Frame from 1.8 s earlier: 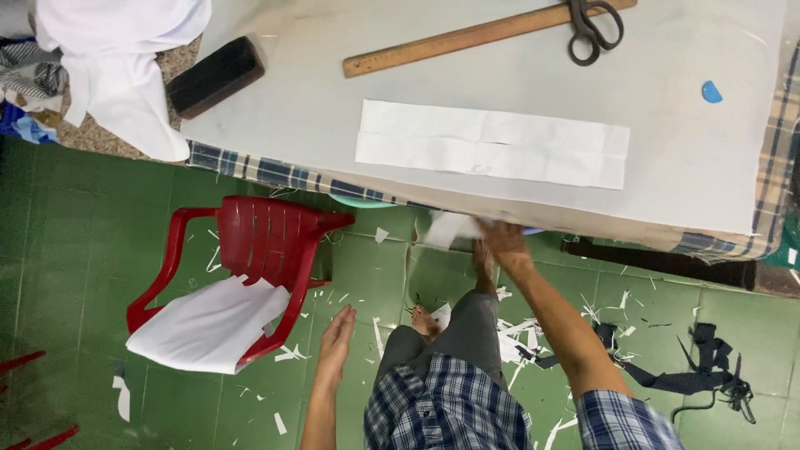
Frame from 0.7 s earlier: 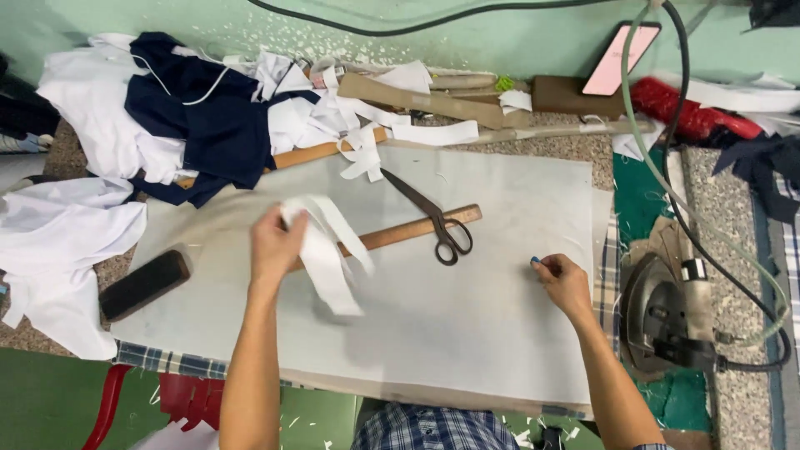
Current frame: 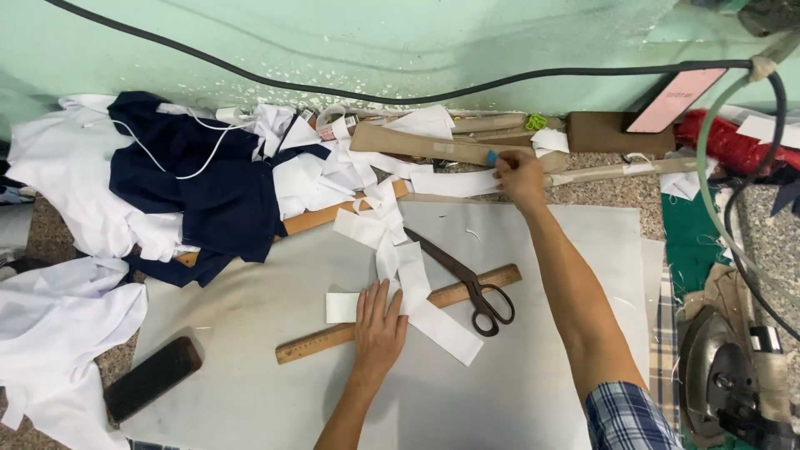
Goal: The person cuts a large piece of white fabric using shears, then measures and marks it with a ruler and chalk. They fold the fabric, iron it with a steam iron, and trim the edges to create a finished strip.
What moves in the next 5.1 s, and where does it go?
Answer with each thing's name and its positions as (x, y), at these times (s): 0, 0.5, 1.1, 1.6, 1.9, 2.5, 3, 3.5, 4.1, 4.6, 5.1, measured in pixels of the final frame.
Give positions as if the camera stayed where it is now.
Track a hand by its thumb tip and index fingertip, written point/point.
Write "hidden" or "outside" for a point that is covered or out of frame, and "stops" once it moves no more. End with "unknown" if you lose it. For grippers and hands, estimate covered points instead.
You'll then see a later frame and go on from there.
short white interfacing strip: (365, 304) (365, 306) (364, 282) stops
white fabric panel: (62, 319) (62, 319) (62, 319) (62, 319) (70, 309) (267, 372) (536, 377) (546, 388) (469, 396) (426, 402) (360, 449)
blue tailor's chalk: (492, 156) (504, 142) (504, 142) (504, 142) (504, 142) (504, 142) (504, 142) (504, 142) (504, 142) (504, 142) hidden
wooden ruler: (400, 314) (400, 314) (406, 290) (419, 284) (419, 284) (419, 284) (409, 289) (398, 254) stops
large dark tailor's shears: (470, 279) (470, 279) (467, 241) stops
left hand: (402, 311)/(399, 291) (398, 319)/(381, 293) (359, 373)/(345, 346) (125, 382)/(114, 374) (76, 336)/(79, 330) outside (359, 344)/(352, 315) (396, 315)/(397, 301) (298, 365)/(301, 366) (255, 413)/(264, 423) outside
right hand: (499, 162)/(498, 157) (500, 193)/(507, 180) (461, 275)/(462, 252) (330, 386)/(322, 364) (333, 408)/(335, 388) outside/(418, 419) (609, 434)/(634, 418) (526, 422)/(541, 413) (616, 434)/(620, 437) (482, 378)/(507, 358) (540, 446)/(529, 433)

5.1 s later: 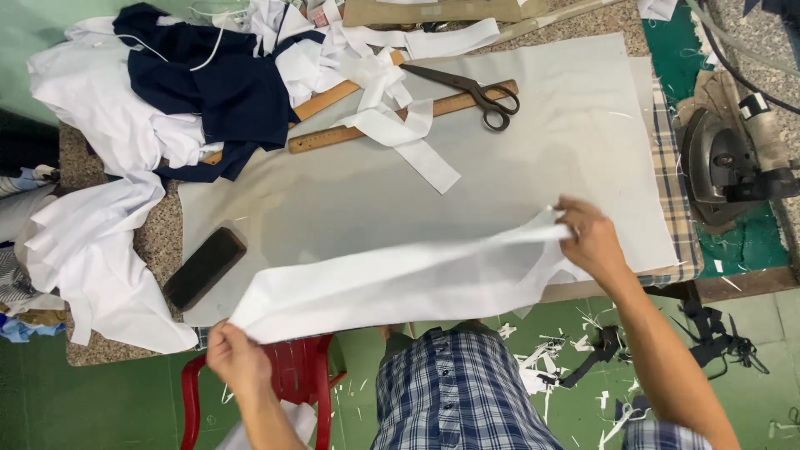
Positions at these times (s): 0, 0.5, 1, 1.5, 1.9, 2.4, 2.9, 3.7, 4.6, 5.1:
white fabric panel: (406, 285) (452, 324) (453, 258) (449, 260) (417, 270) (440, 273) stops
left hand: (233, 324)/(241, 327) (248, 319)/(241, 306) (260, 268)/(235, 264) (307, 279)/(278, 261) (307, 325)/(278, 306) (325, 318)/(300, 299) (332, 287)/(312, 264) (304, 260)/(297, 244) (320, 272)/(299, 254) (341, 281)/(318, 259)
right hand: (568, 240)/(555, 233) (654, 264)/(636, 258) (567, 255)/(584, 235) (568, 274)/(591, 252) (546, 298)/(566, 267) (577, 302)/(600, 273) (560, 269)/(566, 243) (569, 232)/(565, 215) (569, 245)/(578, 228) (608, 219)/(624, 208)

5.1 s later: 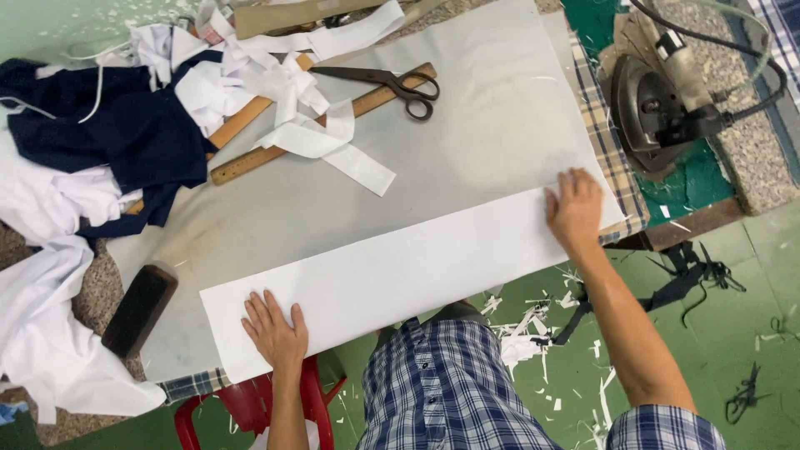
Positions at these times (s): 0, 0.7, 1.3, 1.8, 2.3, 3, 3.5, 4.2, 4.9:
long white interfacing strip: (354, 161) (361, 189) (399, 255) (481, 283) (498, 268) (392, 272) (413, 299) (422, 291) (398, 289)
short white interfacing strip: (304, 139) (304, 139) (304, 139) (304, 139) (316, 180) (295, 177) stops
left hand: (293, 307)/(264, 291) (293, 304)/(266, 294) (411, 279)/(413, 278) (462, 316)/(446, 315) (351, 212)/(331, 187) (394, 274)/(400, 261) (403, 286)/(403, 279) (424, 308)/(418, 303) (417, 314)/(390, 254)
right hand: (544, 189)/(557, 174) (409, 234)/(420, 228) (471, 334)/(462, 330) (505, 249)/(509, 224) (530, 253)/(534, 238) (422, 315)/(418, 263) (408, 278)/(408, 276) (416, 271)/(413, 264) (397, 274)/(391, 268)

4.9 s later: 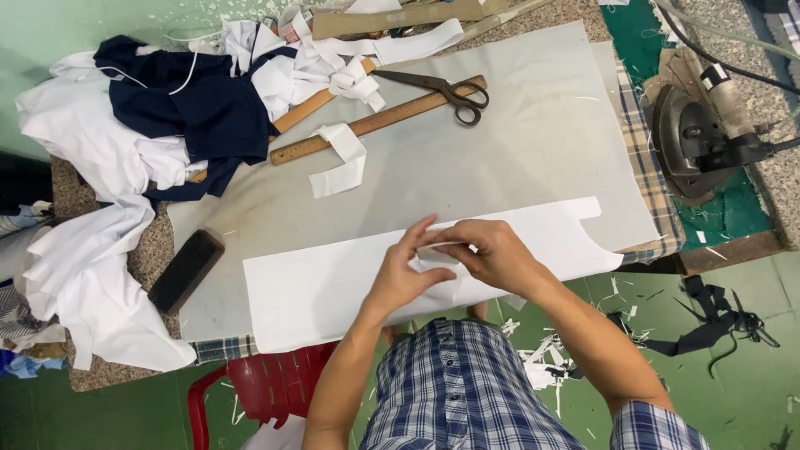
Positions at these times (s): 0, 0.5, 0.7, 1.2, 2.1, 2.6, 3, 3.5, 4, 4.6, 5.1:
long white interfacing strip: (438, 265) (454, 250) (423, 241) (418, 249) (406, 249) (416, 244) (388, 246) stops
left hand: (456, 287)/(435, 230) (324, 331)/(316, 331) (266, 301)/(261, 298) (260, 277)/(246, 282) (224, 278)/(213, 285) (235, 271)/(209, 266) (367, 275)/(346, 253) (385, 272)/(363, 249) (385, 271)/(367, 246) (515, 261)/(501, 229) (609, 248)/(582, 221)
right hand: (445, 241)/(440, 234) (610, 154)/(611, 154) (599, 180)/(601, 188) (592, 210)/(602, 214) (556, 230)/(563, 208) (551, 231)/(561, 204) (526, 239)/(534, 215) (624, 242)/(644, 220) (512, 255)/(512, 226) (698, 154)/(739, 119) (709, 141)/(738, 113)

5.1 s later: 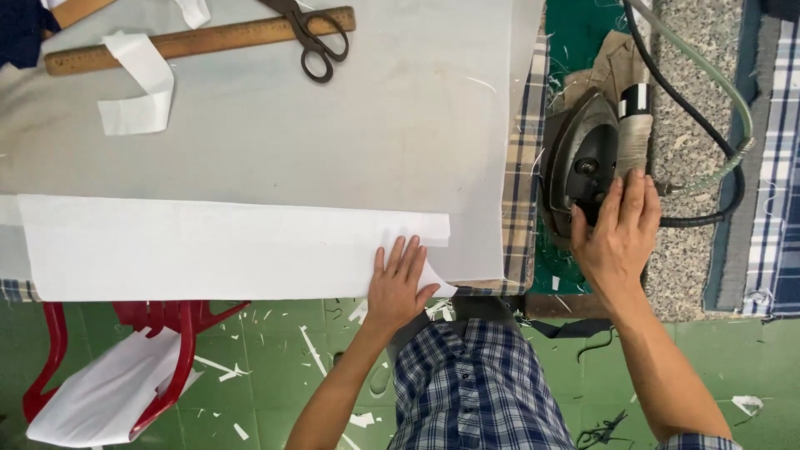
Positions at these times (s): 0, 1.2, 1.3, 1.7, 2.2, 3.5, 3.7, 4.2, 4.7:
steam iron: (598, 162) (534, 213) (487, 232) (474, 237) (473, 237) (421, 232) (420, 232) (429, 231) (427, 228)
left hand: (439, 285)/(424, 246) (353, 260)/(335, 233) (345, 258)/(326, 229) (330, 251)/(305, 218) (332, 249)/(306, 215) (318, 240)/(315, 246) (254, 253)/(255, 257) (168, 280)/(151, 270) (225, 248)/(197, 219)
right hand: (574, 203)/(619, 179) (517, 235)/(529, 188) (467, 256)/(474, 213) (443, 263)/(456, 233) (442, 265)/(453, 234) (380, 259)/(390, 223) (397, 261)/(383, 228) (470, 267)/(434, 244) (388, 260)/(386, 213)

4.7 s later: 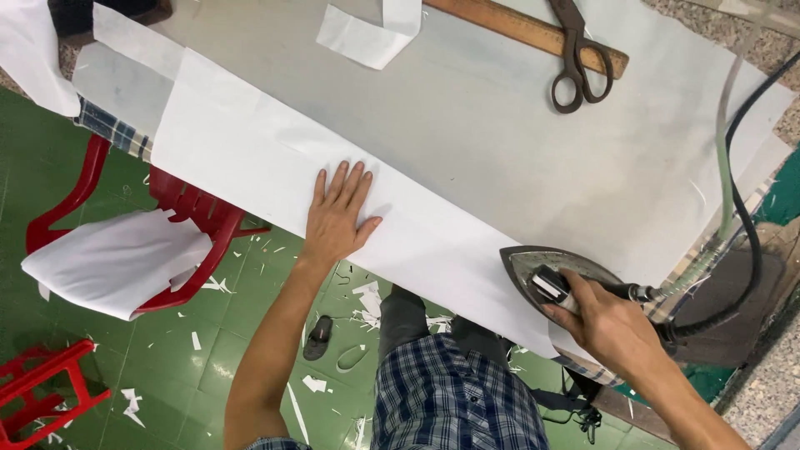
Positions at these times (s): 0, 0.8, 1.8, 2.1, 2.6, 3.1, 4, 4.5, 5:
long white interfacing strip: (331, 153) (331, 153) (331, 153) (331, 153) (331, 153) (331, 153) (343, 161) (321, 147) (316, 142)
steam iron: (565, 288) (450, 214) (449, 216) (449, 212) (410, 191) (374, 169) (377, 166) (337, 140) (346, 150)
left hand: (381, 214)/(369, 173) (363, 198)/(352, 162) (331, 188)/(316, 145) (329, 186)/(314, 143) (323, 180)/(313, 144) (318, 41)/(312, 9) (159, 47)/(149, 66) (156, 36)/(147, 55) (155, 36)/(137, 49)
right hand: (550, 313)/(563, 267) (426, 229)/(446, 200) (422, 234)/(445, 198) (424, 234)/(444, 198) (389, 205)/(411, 181) (349, 189)/(372, 160) (353, 190)/(372, 157) (313, 157)/(338, 136) (324, 167)/(346, 144)

